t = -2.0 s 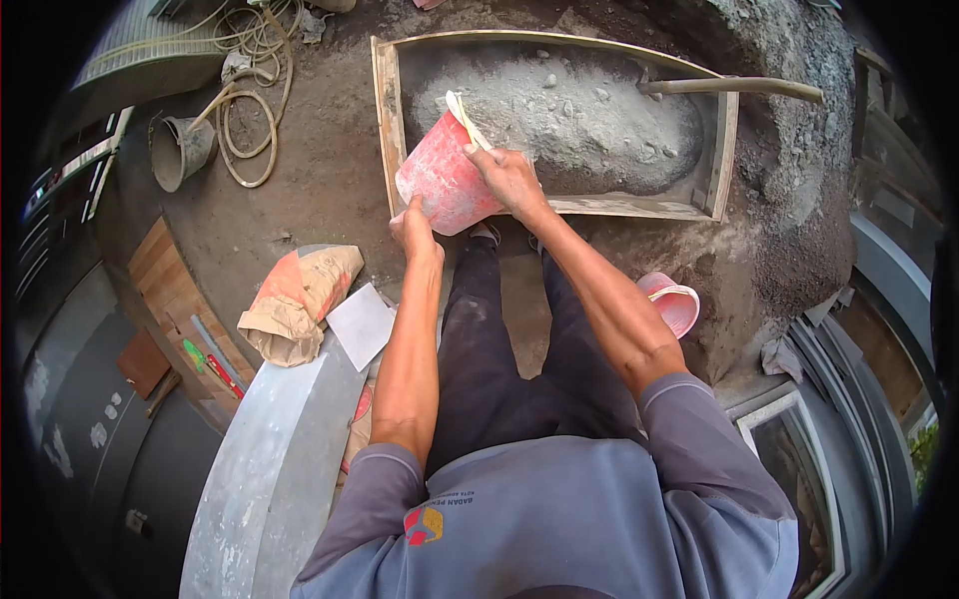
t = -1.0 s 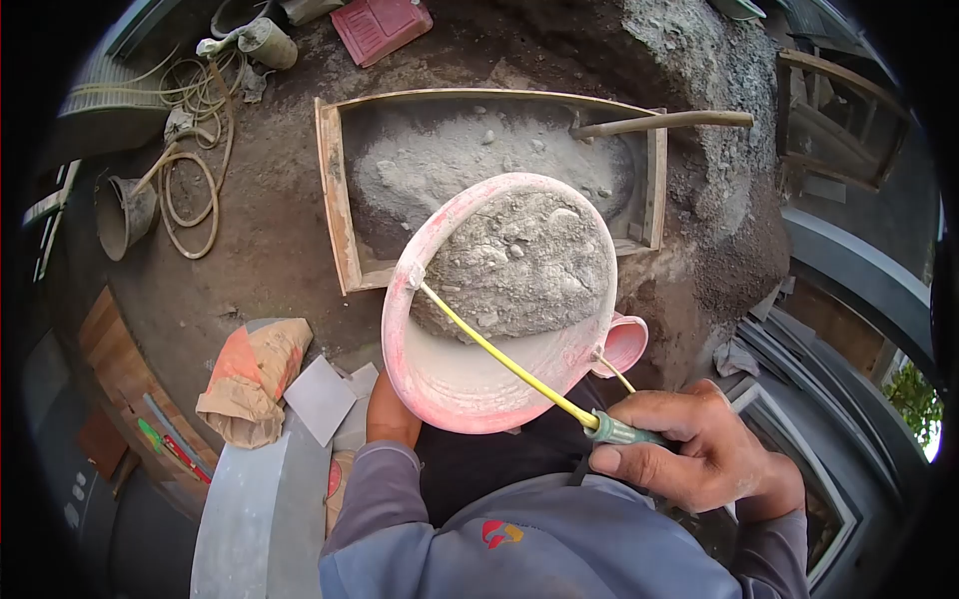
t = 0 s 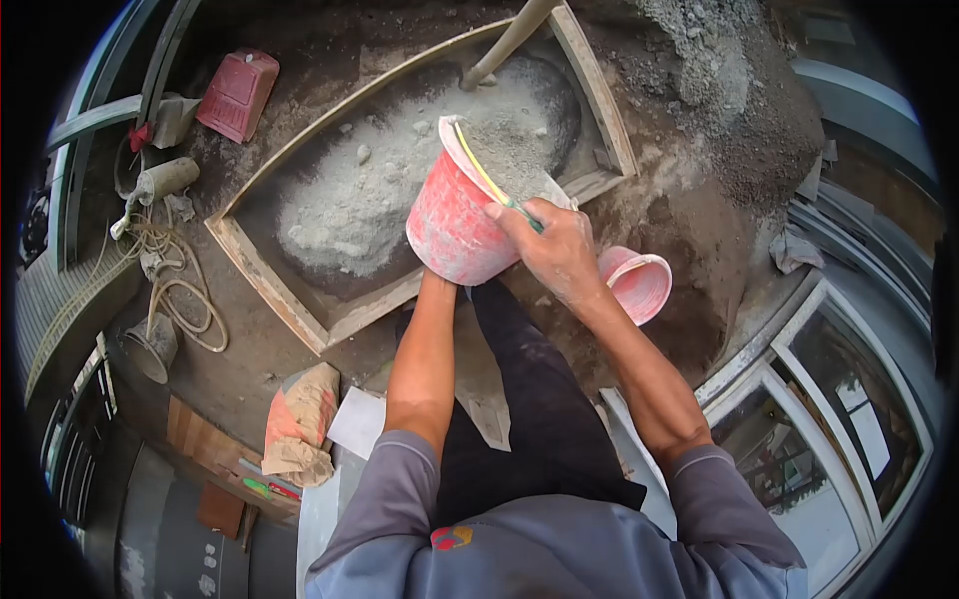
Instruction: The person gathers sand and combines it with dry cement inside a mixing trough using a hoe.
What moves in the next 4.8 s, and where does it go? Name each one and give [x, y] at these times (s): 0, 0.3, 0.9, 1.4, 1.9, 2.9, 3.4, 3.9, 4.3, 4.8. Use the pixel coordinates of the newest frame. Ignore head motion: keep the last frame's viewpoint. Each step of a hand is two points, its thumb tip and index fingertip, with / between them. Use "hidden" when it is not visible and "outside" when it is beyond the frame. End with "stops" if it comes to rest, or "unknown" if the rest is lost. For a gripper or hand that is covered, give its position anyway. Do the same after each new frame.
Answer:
red bucket with yellow handle: [479, 207] [482, 191] [380, 244] [301, 309] [279, 318] [295, 204] [366, 139] [371, 109] [392, 107] [588, 364]
left hand: [431, 206]/[463, 196] [422, 189]/[466, 170] [361, 256]/[384, 226] [283, 326]/[303, 289] [241, 339]/[263, 312] [251, 219]/[215, 221] [311, 141]/[277, 152] [317, 101]/[275, 113] [331, 88]/[294, 103] [433, 282]/[481, 266]
right hand: [503, 220]/[536, 238] [520, 190]/[542, 207] [401, 220]/[435, 234] [295, 282]/[330, 290] [306, 254]/[327, 276] [436, 111]/[438, 146] [466, 92]/[469, 121] [475, 71]/[471, 98] [491, 59]/[490, 89] [729, 349]/[707, 387]

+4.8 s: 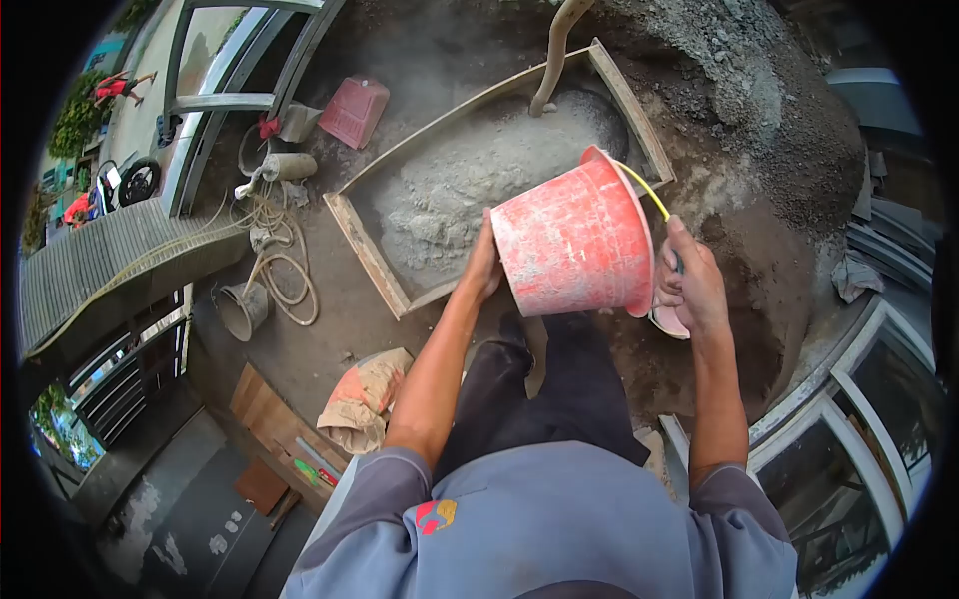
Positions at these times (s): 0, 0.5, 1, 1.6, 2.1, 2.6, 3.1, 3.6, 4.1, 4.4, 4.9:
red bucket with yellow handle: [575, 237] [670, 427] [649, 419] [624, 405] stops
wooden-handled hoe: [556, 52] [556, 52] [556, 52] [556, 52] [556, 52] [556, 52] [556, 52] [550, 60] [591, 96] [607, 97] [598, 90]
left hand: [486, 209]/[524, 212] [431, 376]/[425, 373] [397, 433]/[390, 427] [409, 427]/[391, 416] [430, 453]/[427, 447] [446, 390]/[447, 386] [510, 388]/[509, 386] [565, 209]/[556, 207] [642, 38]/[648, 42] [681, 75]/[681, 81] [723, 98]/[725, 104]
right hand: [680, 215]/[677, 258] [709, 471]/[691, 492] [671, 438]/[670, 443] [629, 433]/[630, 430] [669, 427]/[666, 429] [720, 380]/[717, 381] [755, 209]/[753, 213] [602, 28]/[595, 20] [623, 78]/[637, 70] [585, 113]/[595, 109] [593, 120]/[603, 115]

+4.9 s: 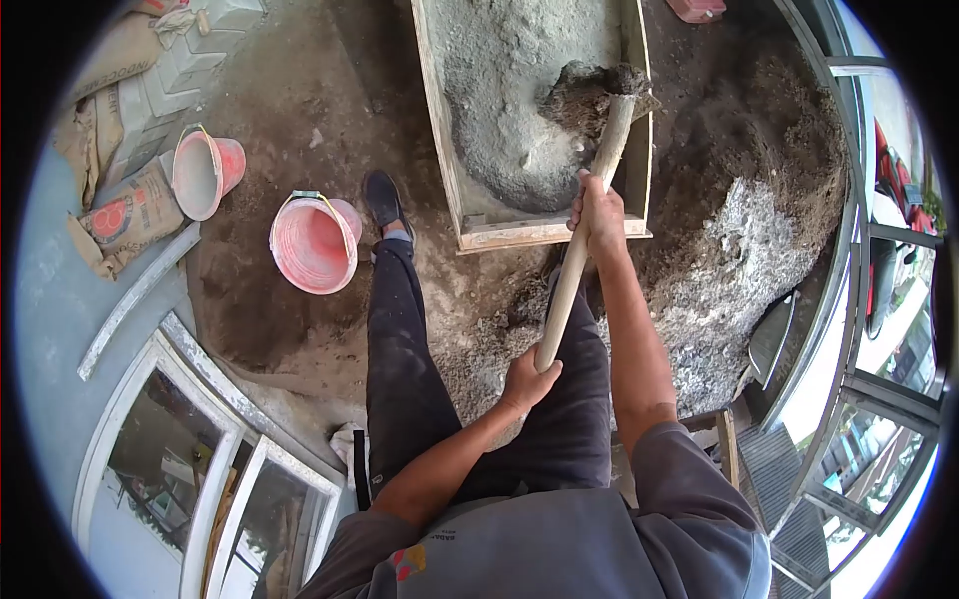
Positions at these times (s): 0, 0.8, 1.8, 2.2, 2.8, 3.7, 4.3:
wooden-handled hoe: [589, 207] [534, 186] [605, 155] [590, 188] [581, 182] [569, 107] [614, 115]
left hand: [559, 362]/[549, 359] [541, 328]/[532, 328] [584, 319]/[578, 316] [580, 330]/[574, 326] [562, 327]/[556, 323] [548, 274]/[544, 270] [595, 287]/[591, 279]
right hand: [580, 176]/[581, 193] [521, 167]/[528, 183] [583, 150]/[588, 167] [572, 173]/[575, 188] [550, 165]/[555, 181] [514, 89]/[522, 107] [575, 101]/[579, 118]

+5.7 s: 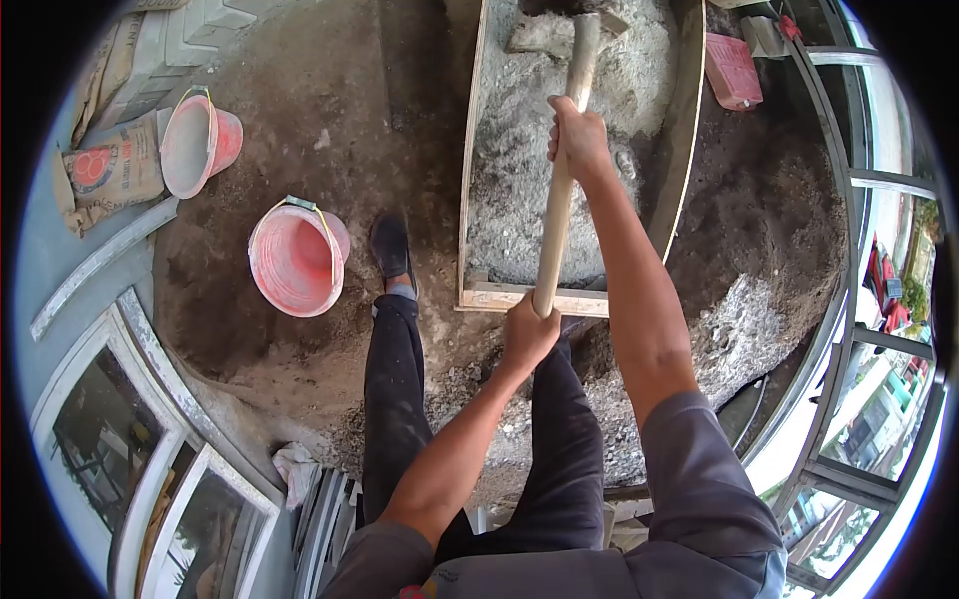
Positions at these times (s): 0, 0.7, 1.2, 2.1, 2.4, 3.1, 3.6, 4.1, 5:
wooden-handled hoe: [566, 142] [570, 134] [667, 154] [621, 171] [640, 208] [590, 198] [556, 158] [575, 78] [545, 109]
left hand: [551, 310]/[548, 311] [552, 312]/[548, 307] [619, 329]/[614, 317] [600, 319]/[595, 308] [590, 378]/[586, 371] [568, 380]/[562, 373] [560, 331]/[556, 333] [560, 255]/[553, 252] [543, 268]/[541, 268]
right hand: [553, 109]/[555, 131] [555, 96]/[560, 118] [654, 128]/[653, 148] [612, 140]/[613, 160] [627, 186]/[624, 205] [572, 167]/[575, 188] [539, 134]/[540, 160] [563, 48]/[562, 74] [530, 82]/[531, 102]

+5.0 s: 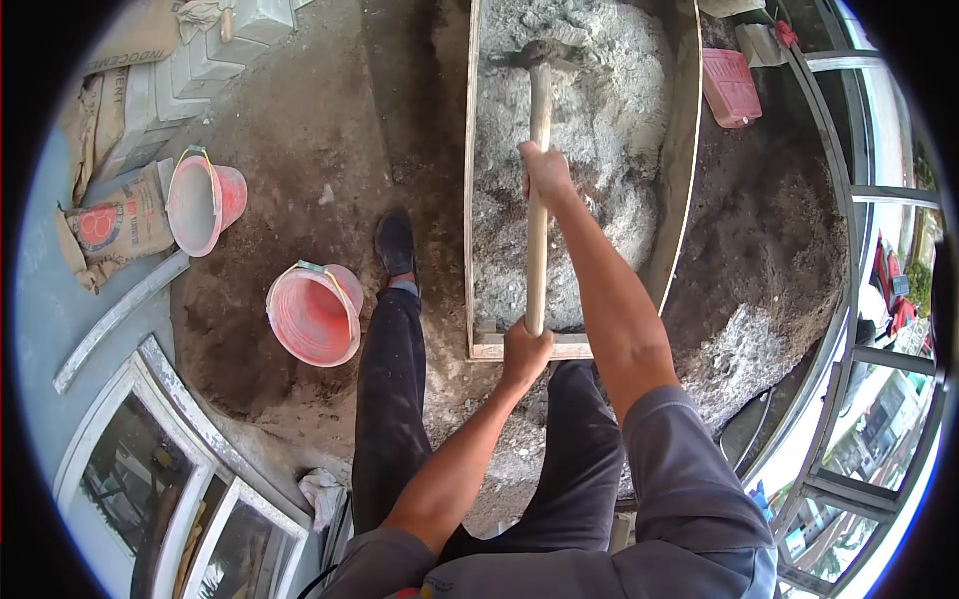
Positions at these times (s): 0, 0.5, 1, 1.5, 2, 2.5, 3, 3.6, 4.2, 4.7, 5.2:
wooden-handled hoe: [539, 175] [646, 149] [655, 234] [646, 180] [643, 126] [603, 182] [547, 116] [643, 90] [665, 125] [641, 176] [568, 101]
left hand: [545, 331]/[543, 331] [614, 321]/[609, 314] [611, 395]/[608, 386] [617, 321]/[612, 319] [603, 300]/[597, 291] [569, 362]/[565, 353] [556, 276]/[555, 278] [617, 245]/[615, 244] [636, 289]/[632, 285] [595, 329]/[589, 321] [561, 246]/[559, 247]
right hand: [524, 147]/[526, 168] [634, 115]/[632, 137] [645, 206]/[641, 220] [636, 147]/[637, 165] [633, 83]/[632, 105] [590, 153]/[584, 173] [531, 84]/[534, 107] [629, 53]/[632, 73] [656, 91]/[654, 113] [634, 142]/[630, 161] [557, 65]/[558, 87]

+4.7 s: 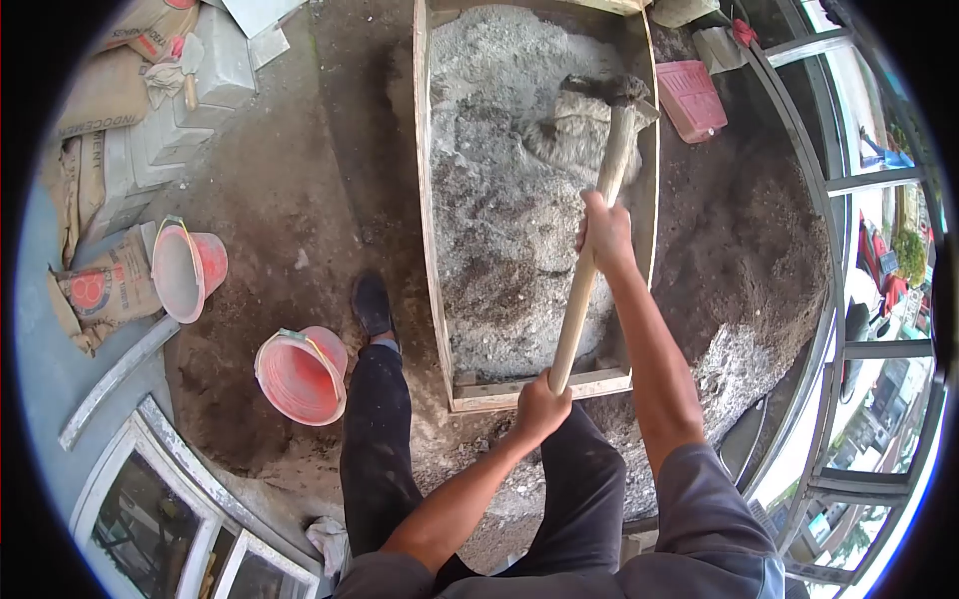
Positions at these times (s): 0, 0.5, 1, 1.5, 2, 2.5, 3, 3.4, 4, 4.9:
wooden-handled hoe: [598, 222] [516, 153] [545, 149] [530, 195] [564, 142] [576, 138] [558, 201] [606, 140] [634, 199] [529, 331]
left hand: [565, 380]/[559, 372] [522, 304]/[521, 304] [530, 340]/[529, 332] [539, 369]/[536, 366] [550, 289]/[548, 289] [522, 315]/[513, 304] [533, 381]/[528, 375] [579, 298]/[575, 295] [583, 388]/[578, 378] [349, 500]/[344, 477]
right hand: [587, 188]/[585, 207] [503, 115]/[507, 138] [522, 116]/[524, 141] [511, 170]/[513, 193] [554, 100]/[555, 122] [568, 102]/[566, 125] [545, 173]/[543, 195] [597, 92]/[597, 116] [623, 161]/[623, 181] [556, 258]/[546, 272]

